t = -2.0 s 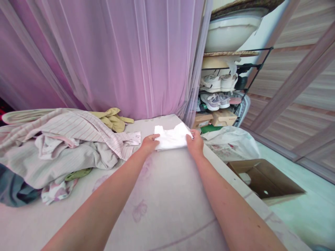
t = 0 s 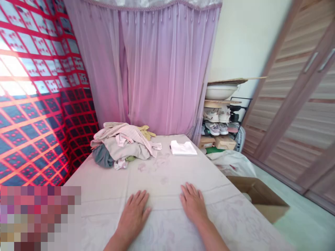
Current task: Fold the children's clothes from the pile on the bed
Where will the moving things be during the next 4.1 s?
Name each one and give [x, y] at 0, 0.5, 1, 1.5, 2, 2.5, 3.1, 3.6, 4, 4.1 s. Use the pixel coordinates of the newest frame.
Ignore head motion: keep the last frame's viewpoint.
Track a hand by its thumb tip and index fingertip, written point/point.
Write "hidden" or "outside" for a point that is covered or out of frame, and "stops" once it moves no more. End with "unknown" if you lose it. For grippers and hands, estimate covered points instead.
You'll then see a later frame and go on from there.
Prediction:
left hand: [150, 208]/[149, 194] [143, 217]/[144, 202] [144, 217]/[144, 203] [140, 210]/[142, 209] [138, 198]/[139, 202] [137, 167]/[139, 166] [131, 143]/[132, 136] [124, 136]/[126, 135] [129, 140]/[128, 139] [132, 142]/[131, 141]
right hand: [183, 196]/[181, 187] [188, 205]/[186, 198] [189, 206]/[188, 199] [185, 197]/[184, 196] [171, 182]/[169, 183] stops

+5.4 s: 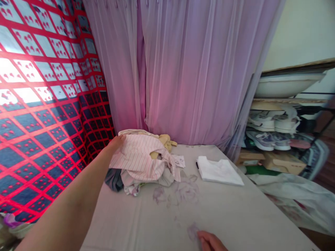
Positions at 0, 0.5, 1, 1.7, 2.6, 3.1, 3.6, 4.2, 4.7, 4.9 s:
cream patterned top with purple collar: [131, 132] [147, 131] [170, 196] [172, 198] [166, 203] stops
left hand: [126, 137]/[124, 136] [160, 142]/[164, 139] outside [161, 228]/[162, 225] [139, 229]/[143, 223] [138, 221]/[143, 219] stops

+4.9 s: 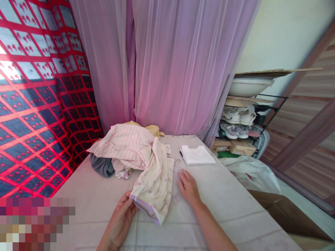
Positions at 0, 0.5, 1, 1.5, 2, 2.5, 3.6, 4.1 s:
cream patterned top with purple collar: [155, 181] [157, 183] [178, 184] [184, 190] [172, 176] [157, 186] [185, 187] [187, 192]
left hand: [133, 196]/[134, 194] [137, 201]/[140, 193] [200, 225]/[204, 223] [157, 198]/[165, 188] [141, 165]/[142, 163] [124, 204]/[130, 189] [142, 189]/[144, 159] [164, 192]/[161, 175]
right hand: [179, 179]/[177, 173] [179, 197]/[174, 191] [210, 196]/[203, 189] [209, 196]/[206, 190] [209, 198]/[203, 192] [180, 212]/[174, 197] [208, 129]/[207, 137] [189, 145]/[189, 153]

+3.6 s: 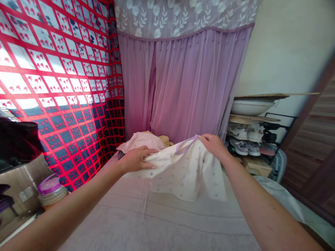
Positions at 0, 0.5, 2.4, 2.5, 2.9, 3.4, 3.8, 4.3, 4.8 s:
cream patterned top with purple collar: [181, 171] [183, 176] [161, 148] [154, 139] [169, 168] [175, 197] [174, 196] stops
left hand: [155, 165]/[157, 151] [168, 177]/[167, 167] [147, 119]/[144, 122] [142, 103]/[141, 111] [207, 183]/[208, 182] [152, 170]/[152, 163] [154, 163]/[153, 164] [150, 166]/[150, 162] [148, 196]/[147, 189]
right hand: [200, 136]/[200, 142] [184, 143]/[185, 150] [193, 138]/[192, 138] [187, 129]/[185, 130] [196, 151]/[194, 148] [201, 175]/[200, 175] [193, 167]/[193, 166] [199, 173]/[197, 170] [207, 204]/[209, 199]

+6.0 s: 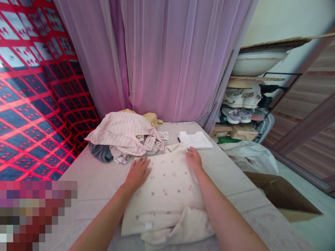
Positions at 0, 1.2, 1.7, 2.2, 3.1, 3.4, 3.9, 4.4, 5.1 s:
cream patterned top with purple collar: [167, 192] [171, 185] [171, 183] [172, 184] stops
left hand: [150, 168]/[150, 161] [157, 209]/[155, 186] [158, 215]/[154, 186] [159, 219]/[155, 190] [163, 234]/[160, 203] [162, 228]/[160, 202] [163, 231]/[159, 201] unknown
right hand: [186, 152]/[189, 147] [176, 223]/[171, 214] [220, 188]/[213, 185] [184, 228]/[181, 226] [178, 231]/[180, 237] [174, 231]/[173, 234] [173, 225]/[172, 227] [184, 225]/[179, 225] [232, 209]/[234, 199]

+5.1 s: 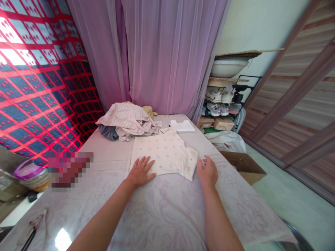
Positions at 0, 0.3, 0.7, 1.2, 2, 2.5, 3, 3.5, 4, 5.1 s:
right hand: [199, 159]/[202, 155] [193, 162]/[197, 153] [191, 170]/[185, 160] [189, 163]/[187, 163] [186, 164]/[184, 165] [180, 174]/[178, 174] [185, 169]/[185, 170] [178, 134]/[177, 129] [188, 153]/[189, 148] unknown

